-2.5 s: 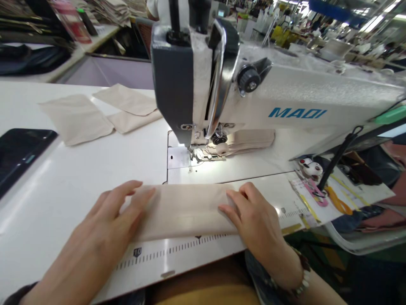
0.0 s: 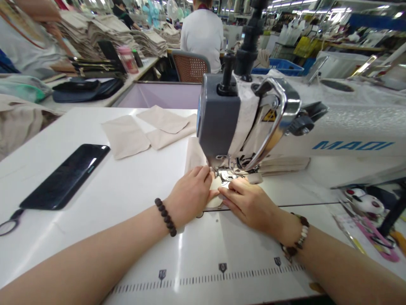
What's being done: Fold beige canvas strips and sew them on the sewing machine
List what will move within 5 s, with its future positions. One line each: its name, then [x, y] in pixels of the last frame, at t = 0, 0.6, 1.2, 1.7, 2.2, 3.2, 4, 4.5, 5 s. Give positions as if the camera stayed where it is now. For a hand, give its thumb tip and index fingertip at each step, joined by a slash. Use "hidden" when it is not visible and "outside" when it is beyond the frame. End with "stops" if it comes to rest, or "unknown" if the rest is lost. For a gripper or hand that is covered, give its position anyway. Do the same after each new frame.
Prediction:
beige canvas strip: [203, 172] [202, 174] [200, 159] [198, 153] [172, 194] [175, 176] [174, 165] [178, 167] [198, 180]
left hand: [218, 192]/[212, 179] [211, 203]/[210, 206] [215, 187]/[212, 188] [216, 188]/[213, 180] [217, 215]/[211, 206] [207, 191]/[216, 188] [203, 182]/[211, 174] [159, 163]/[172, 144] [212, 202]/[212, 196]
right hand: [223, 198]/[220, 194] [224, 209]/[220, 204] [225, 190]/[218, 185] [226, 189]/[220, 185] [230, 193]/[219, 190] [232, 192]/[221, 189] [231, 192]/[220, 187] [233, 193]/[220, 188] [231, 198]/[221, 196]

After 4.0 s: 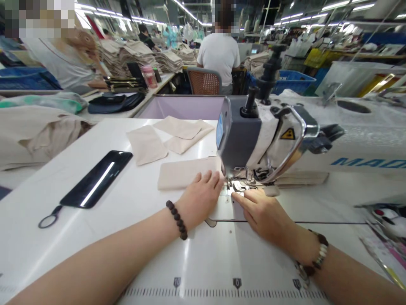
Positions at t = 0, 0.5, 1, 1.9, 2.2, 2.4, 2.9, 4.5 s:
beige canvas strip: [190, 173] [194, 175] [214, 190] [217, 180] [217, 180] [216, 175] [213, 164] [188, 194]
left hand: [217, 191]/[224, 183] [178, 170]/[190, 153] [226, 211]/[225, 205] [224, 197]/[228, 191] [225, 202]/[224, 203] [223, 204]/[226, 205] [226, 192]/[226, 189] [228, 209]/[219, 209]
right hand: [245, 203]/[233, 197] [247, 204]/[234, 198] [245, 208]/[234, 206] [245, 204]/[233, 201] [243, 208]/[234, 206] [244, 208]/[232, 204] [245, 201]/[231, 190] [249, 197]/[242, 194]

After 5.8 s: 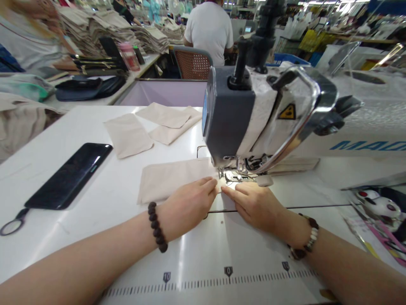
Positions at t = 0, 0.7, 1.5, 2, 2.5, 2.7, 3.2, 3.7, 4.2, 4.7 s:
beige canvas strip: [180, 181] [177, 166] [170, 139] stops
beige canvas strip: [287, 164] [287, 164] [287, 164] [273, 167] [278, 166] [290, 167] outside [248, 263] [217, 274] [201, 257]
left hand: [209, 197]/[217, 192] [211, 186]/[217, 177] [193, 170]/[197, 171] [196, 171]/[203, 165] [198, 172]/[205, 167] [200, 174]/[205, 167] [236, 273]/[262, 281] [172, 243]/[174, 232] [164, 242]/[166, 243] [164, 240]/[175, 230]
right hand: [236, 196]/[223, 190] [237, 194]/[222, 185] [268, 169]/[269, 170] [264, 161]/[265, 161] [272, 150]/[266, 151] [291, 147]/[278, 150] outside [278, 271]/[269, 275] [262, 249]/[249, 237] [253, 250]/[249, 233]

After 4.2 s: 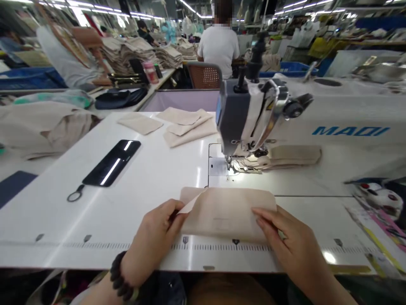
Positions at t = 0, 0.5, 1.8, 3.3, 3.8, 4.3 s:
beige canvas strip: [225, 214] [217, 211] [219, 205] [224, 216] [208, 201] [217, 189]
left hand: [184, 211]/[184, 214] [183, 210]/[191, 205] [189, 207]/[189, 203] [223, 225]/[222, 201] [185, 203]/[188, 188] [211, 194]/[208, 174]
right hand: [263, 219]/[252, 212] [256, 223]/[252, 213] [258, 215]/[255, 207] [224, 224]/[227, 202] unknown

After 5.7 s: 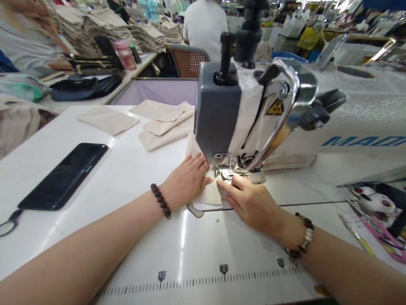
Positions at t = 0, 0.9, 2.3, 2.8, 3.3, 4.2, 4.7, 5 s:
beige canvas strip: [204, 169] [202, 167] [196, 152] [194, 153] [170, 204] [175, 168] [173, 166] [179, 154]
left hand: [212, 178]/[209, 171] [211, 196]/[211, 201] [212, 182]/[213, 178] [213, 183]/[214, 177] [212, 217]/[216, 223] [207, 183]/[215, 180] [205, 184]/[214, 175] [172, 163]/[187, 151]
right hand: [225, 194]/[220, 185] [225, 203]/[221, 197] [225, 191]/[220, 183] [224, 192]/[221, 184] [227, 219]/[226, 214] [221, 198]/[219, 184] stops

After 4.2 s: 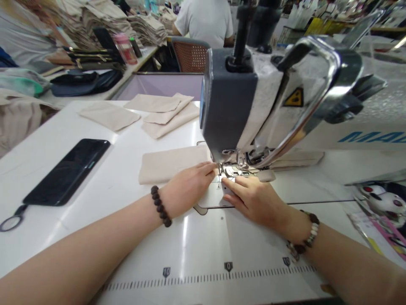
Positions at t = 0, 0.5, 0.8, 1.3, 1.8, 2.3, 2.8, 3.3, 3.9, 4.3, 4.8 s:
beige canvas strip: [178, 164] [176, 162] [182, 150] [198, 213] [205, 175] [204, 171] [204, 169] [205, 170] [201, 152] [200, 151] [175, 189]
left hand: [210, 180]/[218, 177] [208, 181]/[217, 172] [175, 160]/[190, 147] [195, 211]/[204, 202] [214, 188]/[213, 177] [215, 185]/[212, 177] [214, 182]/[210, 179] [214, 199]/[216, 201] [215, 181]/[215, 183] [215, 180]/[217, 177] [222, 208]/[211, 209]
right hand: [225, 195]/[223, 181] [225, 195]/[223, 182] [227, 195]/[224, 183] [229, 197]/[225, 188] [230, 198]/[227, 194] [228, 197]/[225, 191] [228, 196]/[224, 188] [228, 206]/[225, 201] [226, 192]/[222, 181] [226, 192]/[222, 182] [237, 188]/[222, 181]

